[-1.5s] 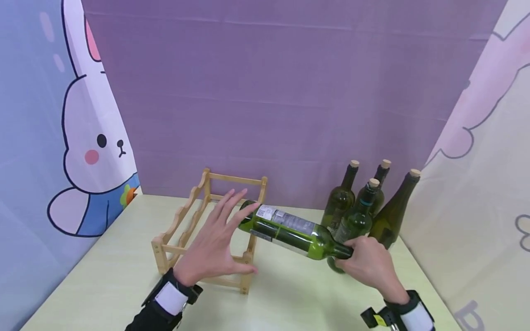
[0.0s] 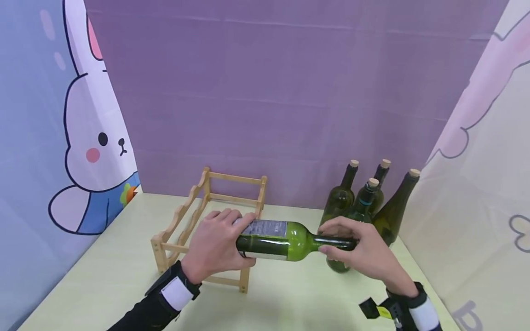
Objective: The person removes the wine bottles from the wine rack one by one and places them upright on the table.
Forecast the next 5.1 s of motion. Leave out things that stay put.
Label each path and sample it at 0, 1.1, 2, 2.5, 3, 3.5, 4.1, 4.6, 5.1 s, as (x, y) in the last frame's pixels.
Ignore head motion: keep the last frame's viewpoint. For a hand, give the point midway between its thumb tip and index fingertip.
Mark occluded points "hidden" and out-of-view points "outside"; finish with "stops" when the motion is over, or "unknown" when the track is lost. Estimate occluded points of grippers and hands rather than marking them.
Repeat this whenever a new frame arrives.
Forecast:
green wine bottle with white label and cork: (287, 241) (280, 236) (289, 254) (292, 256) (307, 252) (330, 249) (359, 250) (382, 245) (391, 247)
left hand: (252, 235) (266, 256) (288, 267) (293, 268) (275, 263) (243, 250) (218, 253) (214, 255) (212, 255)
right hand: (315, 237) (319, 213) (272, 229) (277, 238) (291, 234) (313, 228) (343, 226) (364, 220) (375, 223)

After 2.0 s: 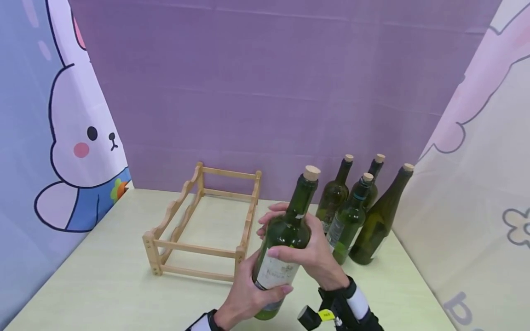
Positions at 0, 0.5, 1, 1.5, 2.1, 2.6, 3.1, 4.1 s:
green wine bottle with white label and cork: (284, 250) (286, 252) (302, 248) (324, 244) (353, 245) (375, 240) (385, 241) hidden
left hand: (282, 262) (287, 263) (270, 259) (237, 246) (212, 249) (208, 251) (206, 251) unknown
right hand: (267, 225) (272, 234) (286, 229) (308, 224) (337, 221) (359, 215) (369, 218) unknown

